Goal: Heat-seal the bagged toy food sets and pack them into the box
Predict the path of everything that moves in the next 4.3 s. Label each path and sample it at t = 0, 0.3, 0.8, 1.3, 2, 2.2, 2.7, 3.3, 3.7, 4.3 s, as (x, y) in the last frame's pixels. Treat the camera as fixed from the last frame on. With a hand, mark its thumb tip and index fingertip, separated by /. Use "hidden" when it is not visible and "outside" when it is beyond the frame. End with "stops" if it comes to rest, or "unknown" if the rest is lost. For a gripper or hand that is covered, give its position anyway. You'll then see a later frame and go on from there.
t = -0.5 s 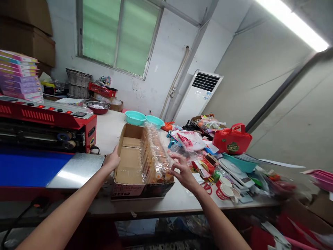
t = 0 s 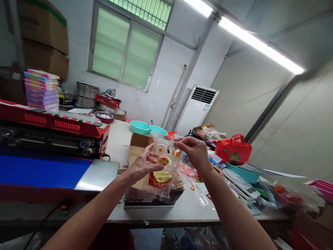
clear bag of toy fries and food: (163, 170) (117, 194) (92, 191) (87, 183) (67, 172) (46, 168) hidden hidden hidden hidden
clear bag of toy fries and food: hidden hidden hidden hidden hidden hidden hidden (157, 158) (119, 173) (93, 184)
left hand: (161, 164)/(156, 148) (124, 172)/(125, 162) (99, 154)/(100, 157) (97, 149)/(96, 154) (77, 147)/(72, 149) (56, 145)/(46, 145) (162, 176)/(167, 167) (157, 137)/(154, 134) (124, 152)/(121, 145) (101, 150)/(100, 150)
right hand: (176, 142)/(179, 145) (135, 150)/(137, 155) (107, 156)/(111, 159) (105, 152)/(110, 150) (100, 144)/(106, 146) (114, 147)/(117, 147) (179, 183)/(181, 173) (168, 140)/(169, 142) (132, 145)/(134, 146) (110, 151)/(114, 150)

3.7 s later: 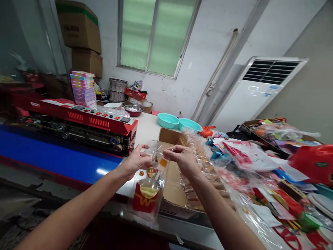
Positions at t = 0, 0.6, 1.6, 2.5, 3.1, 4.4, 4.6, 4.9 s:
clear bag of toy fries and food: (148, 187) (122, 189) hidden hidden hidden hidden hidden hidden
clear bag of toy fries and food: hidden hidden hidden (225, 187) (138, 187) hidden hidden hidden
left hand: (154, 160)/(150, 148) (129, 150)/(128, 150) unknown
right hand: (164, 151)/(166, 152) (138, 153)/(142, 152) (157, 151)/(159, 150) (255, 190)/(263, 196) (147, 152)/(148, 150) (182, 154)/(183, 155) (222, 178)/(222, 175) (235, 227)/(240, 215)

